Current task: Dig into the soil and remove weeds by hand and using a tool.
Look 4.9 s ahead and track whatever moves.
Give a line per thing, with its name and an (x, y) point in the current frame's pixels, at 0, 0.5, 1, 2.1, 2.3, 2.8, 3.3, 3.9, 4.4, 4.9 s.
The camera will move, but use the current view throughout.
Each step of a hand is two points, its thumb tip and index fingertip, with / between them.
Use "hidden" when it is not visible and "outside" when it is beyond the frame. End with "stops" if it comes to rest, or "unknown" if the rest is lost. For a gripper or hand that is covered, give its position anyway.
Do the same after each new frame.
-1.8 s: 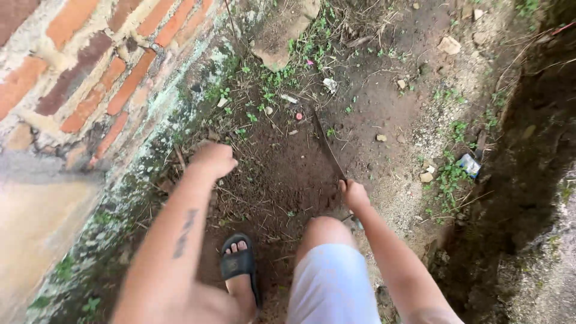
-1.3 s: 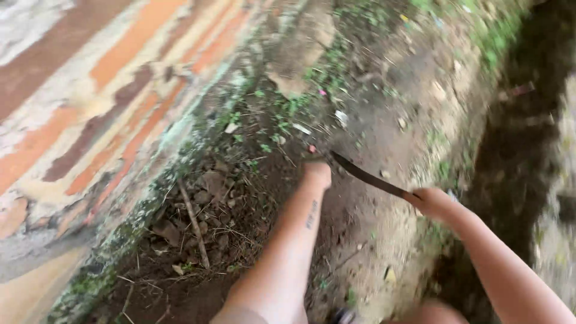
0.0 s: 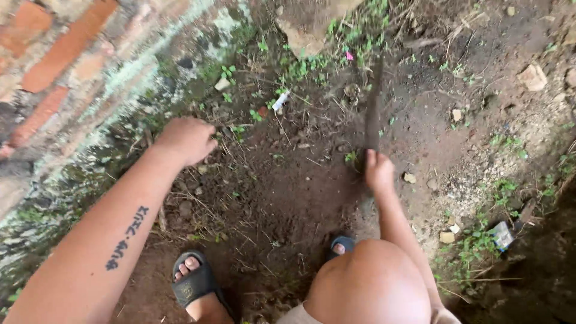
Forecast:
machete: (373, 124) (353, 124) (284, 161) (281, 156) (310, 132) (335, 149) (402, 174) (414, 145) (367, 159) (374, 155)
red bottle cap: (263, 112) (243, 109) (216, 105) hidden hidden hidden hidden hidden hidden hidden
left hand: (215, 145)/(206, 141) (191, 136)/(182, 130) (184, 144)/(174, 141) (180, 152)/(170, 147) (179, 157)/(167, 151) (199, 163)/(192, 155) (301, 183)/(301, 173) (327, 189)/(315, 170) (325, 189)/(313, 170) (320, 188)/(312, 177)
right hand: (372, 152)/(371, 162) (355, 149)/(357, 154) (305, 180)/(314, 183) (299, 176)/(305, 180) (322, 161)/(330, 167) (360, 187)/(360, 183) (409, 202)/(406, 214) (412, 173)/(406, 188) (378, 186)/(387, 197) (385, 184)/(389, 193)

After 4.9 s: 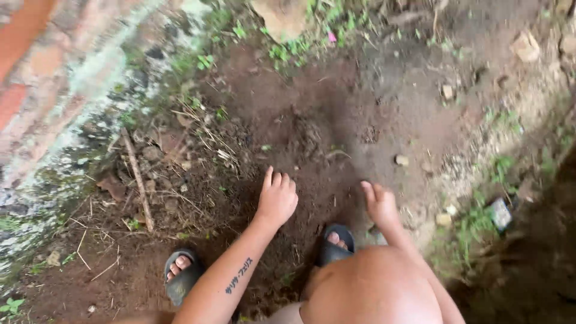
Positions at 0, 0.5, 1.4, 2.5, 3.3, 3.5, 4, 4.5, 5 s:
machete: (353, 153) (338, 158) (367, 156) (324, 125) (365, 102) (336, 117) (349, 102) (339, 109) (385, 114)
small pink scrap: (331, 37) (331, 37) (331, 37) (296, 104) (315, 94) stops
left hand: (293, 190)/(286, 179) (278, 160)/(277, 145) (305, 157)/(303, 143) (270, 119)/(269, 108) (275, 72)/(271, 73) (283, 93)/(274, 101) (264, 126)/(258, 124) (267, 140)/(259, 126) (280, 148)/(275, 142)
right hand: (364, 184)/(369, 194) (357, 184)/(367, 191) (386, 186)/(389, 196) (344, 154)/(354, 160) (370, 130)/(370, 141) (352, 143)/(355, 152) (354, 131)/(362, 137) (351, 134)/(359, 141) (397, 136)/(397, 155)

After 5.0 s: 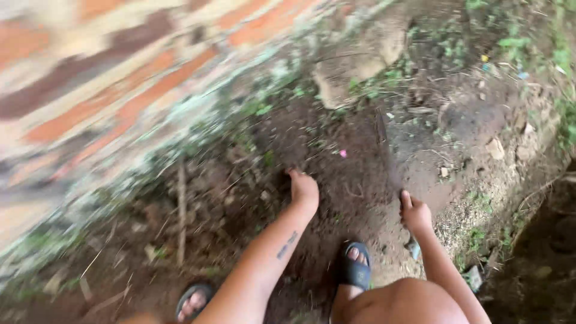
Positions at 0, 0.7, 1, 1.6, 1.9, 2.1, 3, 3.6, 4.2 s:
machete: (393, 173) (404, 127) (431, 136) (415, 122) (393, 127) (387, 138) (388, 131) (399, 168) (404, 164)
clump of green weeds: (378, 86) (378, 86) (378, 86) (377, 83) (352, 113) (275, 121) hidden hidden hidden
left hand: (305, 190)/(300, 183) (370, 86)/(362, 61) (395, 98)/(412, 91) (372, 91)/(366, 97) (341, 129)/(341, 129) (289, 131)/(287, 133) (344, 98)/(346, 88) (341, 91)/(343, 86) (357, 82)/(352, 82)
right hand: (403, 193)/(400, 208) (414, 151)/(421, 163) (429, 161)/(428, 175) (421, 142)/(422, 154) (404, 154)/(409, 164) (401, 159)/(406, 169) (393, 152)/(397, 163) (406, 194)/(409, 206) (411, 188)/(413, 200)

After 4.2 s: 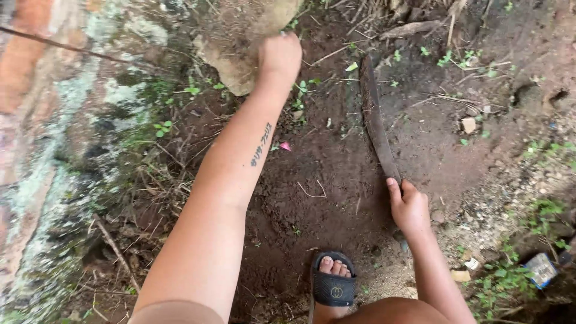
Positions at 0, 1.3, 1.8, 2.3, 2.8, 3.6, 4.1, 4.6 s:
machete: (381, 144) (280, 150) (247, 165) (260, 162) (325, 98) (273, 175) (318, 155) (262, 173)
left hand: (288, 45)/(280, 48) (226, 203)/(202, 177) (214, 206)/(204, 208) (216, 213)/(209, 229) (236, 213)/(209, 189) (219, 200)/(214, 204) (290, 239)/(295, 226) (178, 225)/(176, 217)
right hand: (390, 180)/(398, 193) (308, 184)/(314, 176) (281, 191)/(292, 188) (283, 187)/(294, 183) (366, 114)/(371, 115) (293, 192)/(307, 191) (335, 186)/(345, 189) (287, 195)/(299, 196)

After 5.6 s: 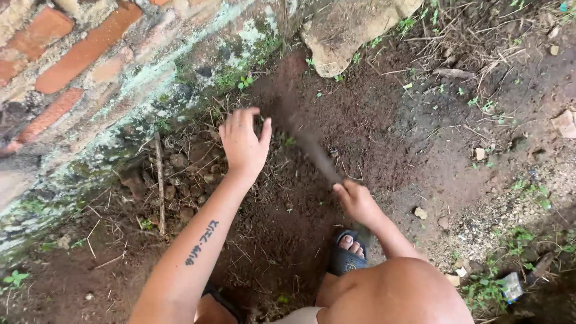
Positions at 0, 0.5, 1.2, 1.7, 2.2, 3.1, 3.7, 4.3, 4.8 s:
machete: (319, 158) (329, 159) (321, 169) (436, 154) (381, 172) (359, 162) (289, 188) (251, 200) (303, 175)
left hand: (269, 121)/(257, 114) (330, 166)/(323, 127) (316, 154)/(293, 114) (284, 155)/(279, 146) (286, 153)/(277, 142) (265, 147)/(264, 147) (269, 236)/(269, 230) (233, 233)/(233, 225) (245, 207)/(243, 198)
right hand: (337, 187)/(344, 196) (339, 191)/(341, 202) (333, 197)/(342, 206) (431, 182)/(431, 193) (397, 204)/(403, 211) (372, 198)/(374, 199) (296, 204)/(306, 206) (287, 220)/(294, 217) (325, 199)/(335, 199)

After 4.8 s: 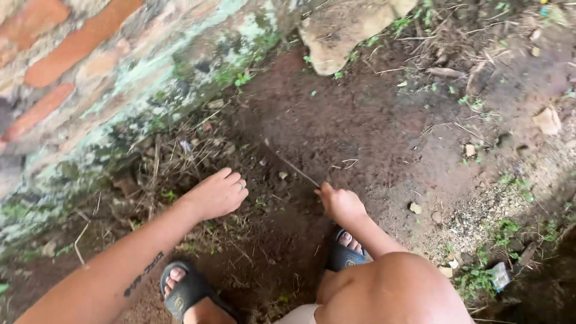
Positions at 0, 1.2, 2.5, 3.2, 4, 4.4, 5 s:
machete: (297, 170) (315, 148) (319, 156) (311, 114) (342, 105) (315, 124) (299, 138)
left hand: (239, 201)/(237, 192) (240, 117)/(240, 117) (280, 57)/(278, 59) (245, 153)/(232, 137) (229, 164)/(226, 168) (233, 166)/(225, 168) (239, 101)/(239, 95)
right hand: (319, 193)/(329, 194) (331, 174)/(340, 180) (334, 178)/(343, 182) (325, 138)/(330, 146) (355, 135)/(364, 139) (334, 149)/(342, 152) (316, 167)/(326, 172)

